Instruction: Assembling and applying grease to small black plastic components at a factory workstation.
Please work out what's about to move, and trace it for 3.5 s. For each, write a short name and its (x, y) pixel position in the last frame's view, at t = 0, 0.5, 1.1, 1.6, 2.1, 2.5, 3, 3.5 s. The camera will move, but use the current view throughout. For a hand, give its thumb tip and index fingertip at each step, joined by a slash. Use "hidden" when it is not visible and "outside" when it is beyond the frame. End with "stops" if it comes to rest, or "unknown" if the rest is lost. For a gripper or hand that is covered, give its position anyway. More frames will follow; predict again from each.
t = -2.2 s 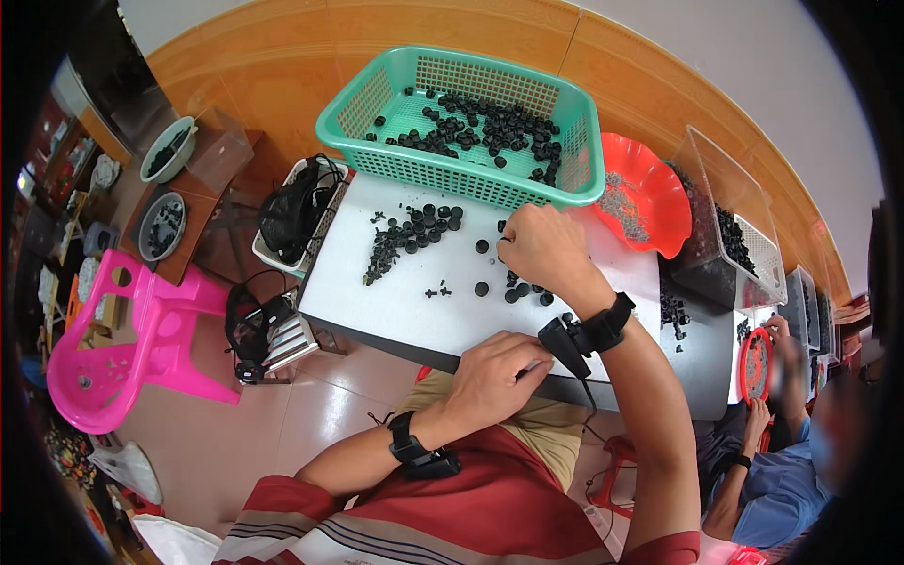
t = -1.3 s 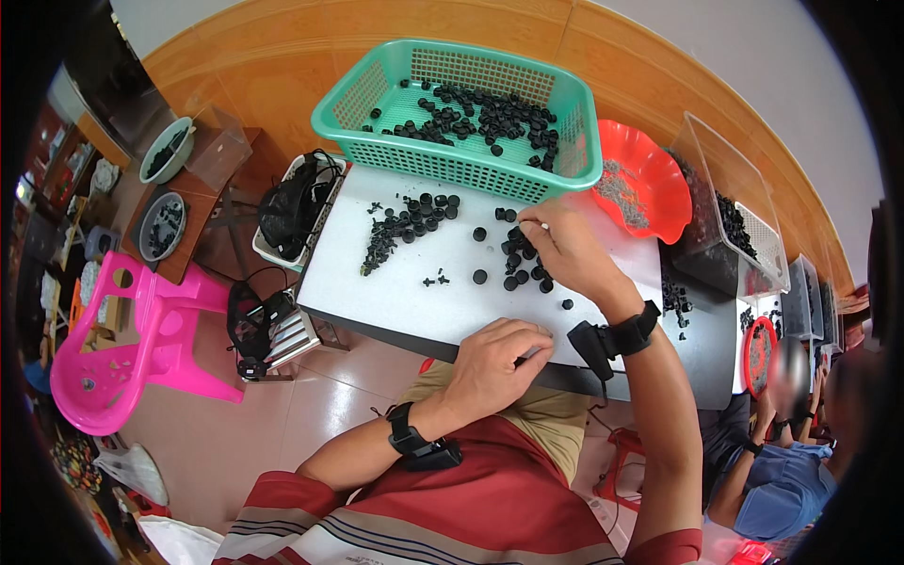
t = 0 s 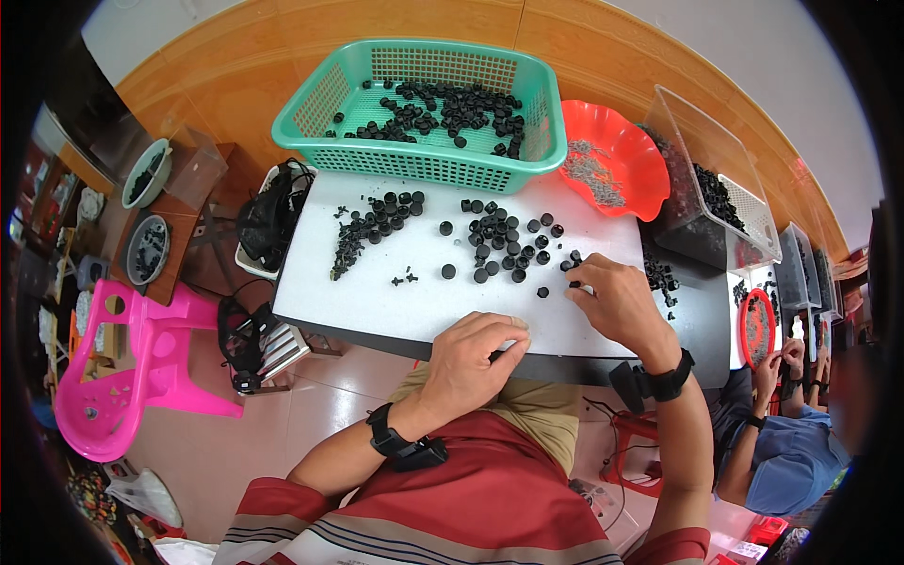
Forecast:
small black plastic insert: (575, 284) (572, 288) hidden hidden hidden hidden (584, 300) (584, 300)
right hand: (574, 292)/(574, 283) (573, 297)/(575, 287) (486, 246)/(498, 241) (480, 252)/(484, 250) (479, 257)/(477, 250) (486, 248)/(490, 239) (592, 280)/(594, 266) (586, 306)/(590, 293)

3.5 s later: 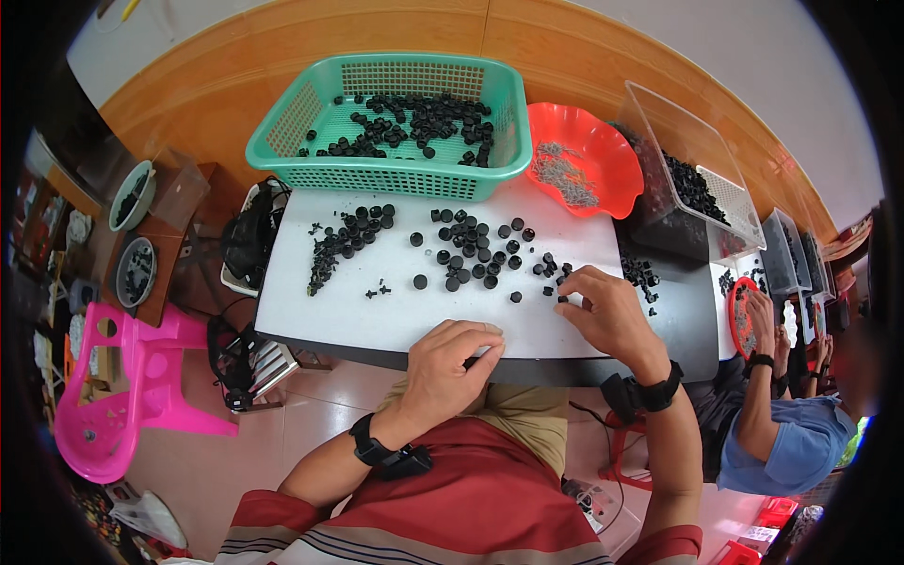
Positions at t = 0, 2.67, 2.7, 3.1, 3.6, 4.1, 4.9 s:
right hand: (564, 308)/(567, 295) (579, 297)/(573, 283) (578, 297)/(571, 283) (580, 296)/(574, 279) (552, 312)/(555, 300) (525, 305)/(522, 299) (519, 294)/(519, 283)

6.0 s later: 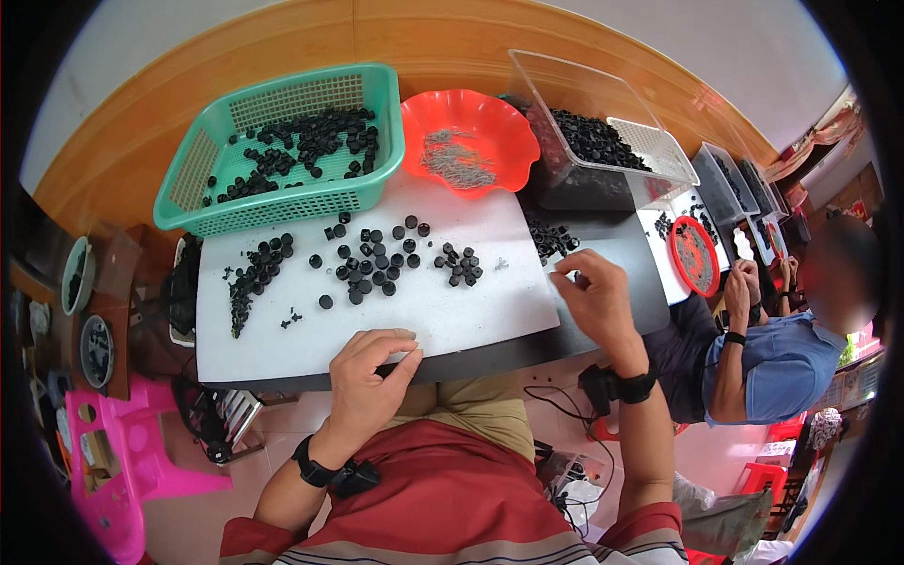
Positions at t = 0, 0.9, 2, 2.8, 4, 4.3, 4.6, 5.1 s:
thin metal pin: hidden hidden hidden (504, 275) (492, 319) (502, 325) (505, 323) (485, 323)
left hand: (412, 354)/(411, 345) (412, 351)/(409, 343) (415, 354)/(411, 343) (443, 336)/(443, 327) (463, 310)/(456, 297) (456, 286)/(451, 271) (455, 294)/(453, 283) (459, 318)/(467, 305)
right hand: (554, 278)/(559, 271) (529, 198)/(529, 194) (512, 273)/(506, 266) (512, 303)/(507, 280) (493, 334)/(496, 323) (504, 338)/(506, 329) (510, 333)/(509, 329) (485, 333)/(491, 322)

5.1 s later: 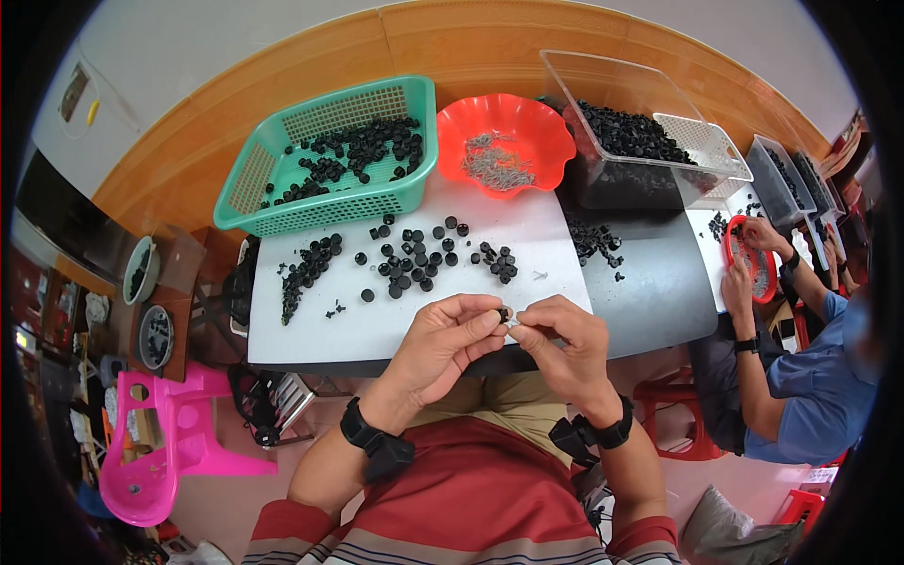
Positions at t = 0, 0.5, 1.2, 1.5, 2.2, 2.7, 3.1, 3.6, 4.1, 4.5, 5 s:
small black plastic gear housing: (504, 314) (507, 326) (515, 333) (512, 334) (507, 326) (506, 326) (514, 319) (517, 322) (501, 319) (488, 315) (493, 316)
round black plastic cap: hidden hidden hidden hidden hidden hidden hidden hidden (458, 314) (477, 325) (481, 332)
left hand: (487, 315)/(498, 303) (492, 329)/(503, 317) (497, 332)/(503, 328) (493, 330)/(500, 328) (488, 321)/(502, 307) (487, 322)/(496, 310) (465, 313)/(455, 295) (433, 297)/(426, 291) (465, 320)/(458, 312) (480, 338)/(482, 315) (468, 339)/(480, 319)
right hand: (513, 331)/(518, 320) (509, 338)/(513, 327) (510, 348)/(511, 316) (507, 348)/(507, 316) (503, 337)/(511, 318) (502, 334)/(509, 316) (508, 328)/(520, 311) (511, 332)/(520, 312) (495, 331)/(502, 310) (483, 326)/(489, 304) (485, 327)/(494, 303)

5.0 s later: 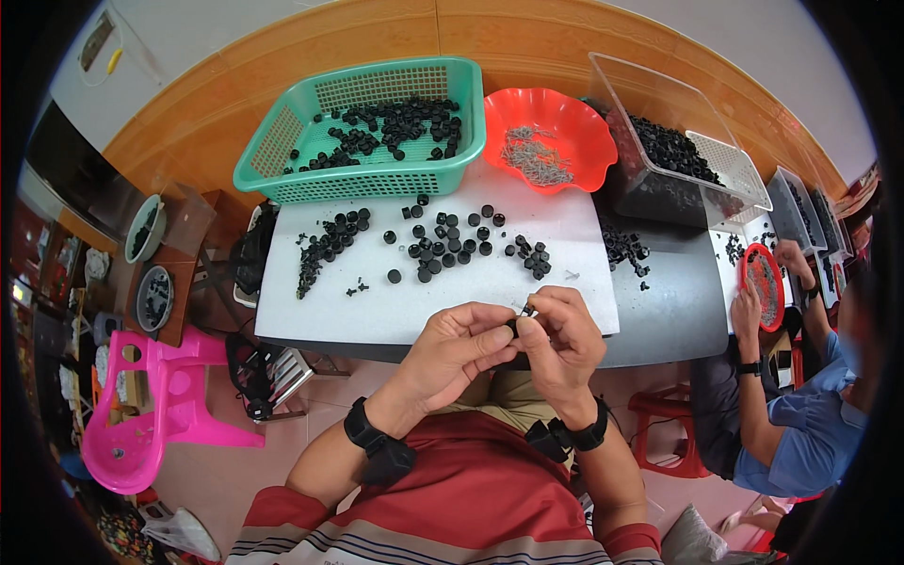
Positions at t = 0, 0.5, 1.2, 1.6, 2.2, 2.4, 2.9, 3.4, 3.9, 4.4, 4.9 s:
small black plastic gear housing: (527, 311) (521, 324) (510, 326) (513, 327) (513, 330) (515, 332) (519, 339) (521, 342) stops
round black plastic cap: (511, 326) (498, 319) (501, 321) (504, 323) (508, 327) (511, 329) (515, 336) (517, 339) (518, 340) (519, 338) (525, 344)
left hand: (498, 331)/(512, 312) (475, 320)/(487, 302) (478, 321)/(493, 304) (480, 321)/(495, 307) (486, 327)/(500, 311) unknown
right hand: (517, 321)/(530, 298) (514, 333)/(525, 311) (506, 338)/(517, 315) (508, 340)/(519, 317) (510, 341)/(519, 319) (511, 344)/(520, 321) (515, 351)/(527, 327) (516, 357)/(529, 335) (513, 358)/(527, 338) (518, 351)/(530, 335) (519, 356)/(536, 347)

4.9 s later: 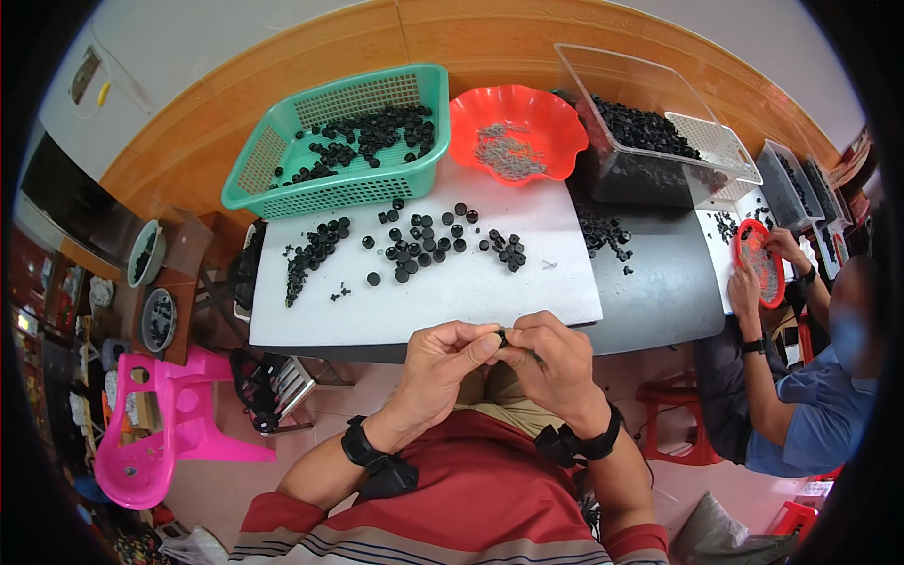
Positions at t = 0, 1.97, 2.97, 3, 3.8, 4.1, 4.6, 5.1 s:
small black plastic gear housing: hidden hidden (475, 313) (478, 314) (490, 328) (490, 327) hidden hidden
thin metal pin: hidden hidden (541, 260) (541, 260) (541, 260) (541, 265) (541, 274) (540, 283)
left hand: (488, 342)/(498, 330) (402, 561)/(428, 559) (458, 306)/(469, 297) (459, 307)/(470, 298) (479, 330)/(496, 312) (477, 326)/(493, 317) (483, 322)/(489, 312) (517, 307)/(521, 300)
right hand: (497, 348)/(512, 338) (519, 240)/(518, 227) (480, 322)/(477, 298) (480, 323)/(478, 300) (557, 269)/(558, 257) (559, 272)/(562, 268) (563, 276)/(570, 275) (554, 295)/(560, 287)

